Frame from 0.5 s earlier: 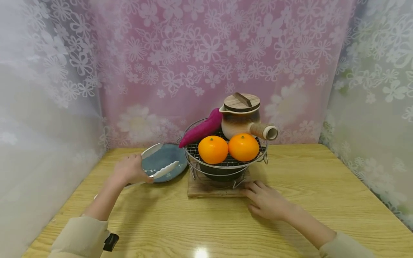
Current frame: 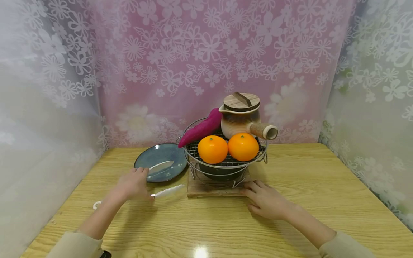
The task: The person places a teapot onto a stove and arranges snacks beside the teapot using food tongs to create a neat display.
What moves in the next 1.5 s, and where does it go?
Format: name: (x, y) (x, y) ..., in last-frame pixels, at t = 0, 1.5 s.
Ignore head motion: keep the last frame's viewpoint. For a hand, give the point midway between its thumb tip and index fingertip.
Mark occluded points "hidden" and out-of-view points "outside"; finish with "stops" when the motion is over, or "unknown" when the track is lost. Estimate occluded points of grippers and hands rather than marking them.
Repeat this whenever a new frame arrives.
metal food tongs with white tips: (139, 188) (149, 202)
left hand: (157, 184) (163, 200)

